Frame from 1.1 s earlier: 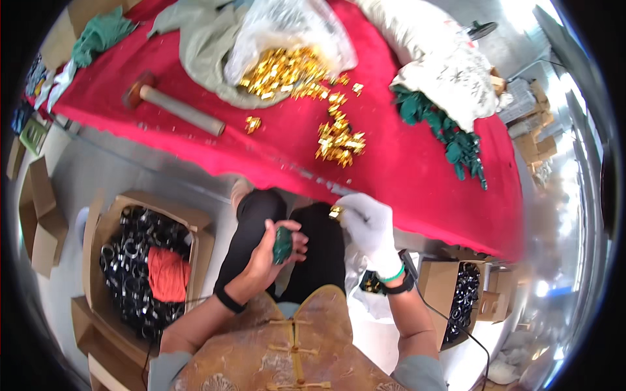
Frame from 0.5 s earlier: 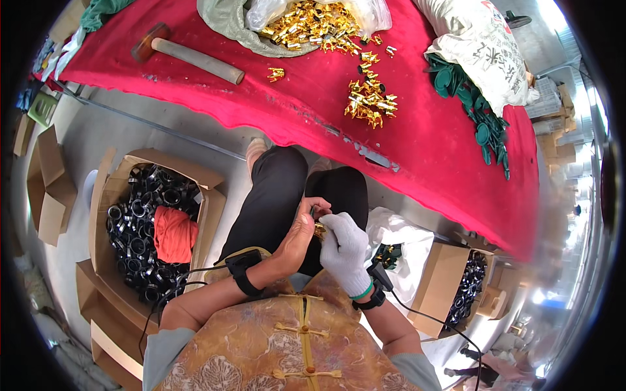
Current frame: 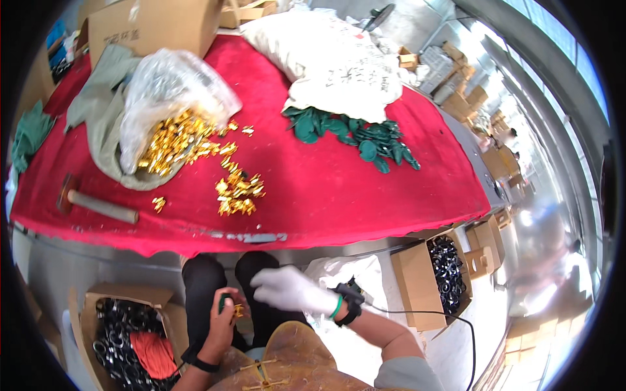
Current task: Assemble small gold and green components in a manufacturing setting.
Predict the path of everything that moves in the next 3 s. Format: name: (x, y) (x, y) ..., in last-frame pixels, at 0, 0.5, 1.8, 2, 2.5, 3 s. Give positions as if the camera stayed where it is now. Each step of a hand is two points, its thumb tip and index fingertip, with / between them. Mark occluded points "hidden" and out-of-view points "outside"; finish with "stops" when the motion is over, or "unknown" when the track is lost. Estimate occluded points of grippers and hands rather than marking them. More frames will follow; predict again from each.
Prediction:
dark green plastic lid: (225, 303) (223, 305) (230, 300) (231, 303) (235, 302) (246, 300)
handful of green discs: (372, 151) (377, 148) (308, 167) (313, 169) (309, 168) (309, 178)
left hand: (230, 298)/(237, 294) (216, 294)/(229, 291) (234, 296)/(242, 293) (238, 300)/(244, 295) (244, 300)/(247, 294) (253, 298)/(257, 290)
right hand: (262, 290)/(261, 285) (356, 157)/(368, 148) (314, 187)/(310, 160) (324, 180)/(331, 154) (315, 177)/(308, 152) (311, 187)/(303, 159)

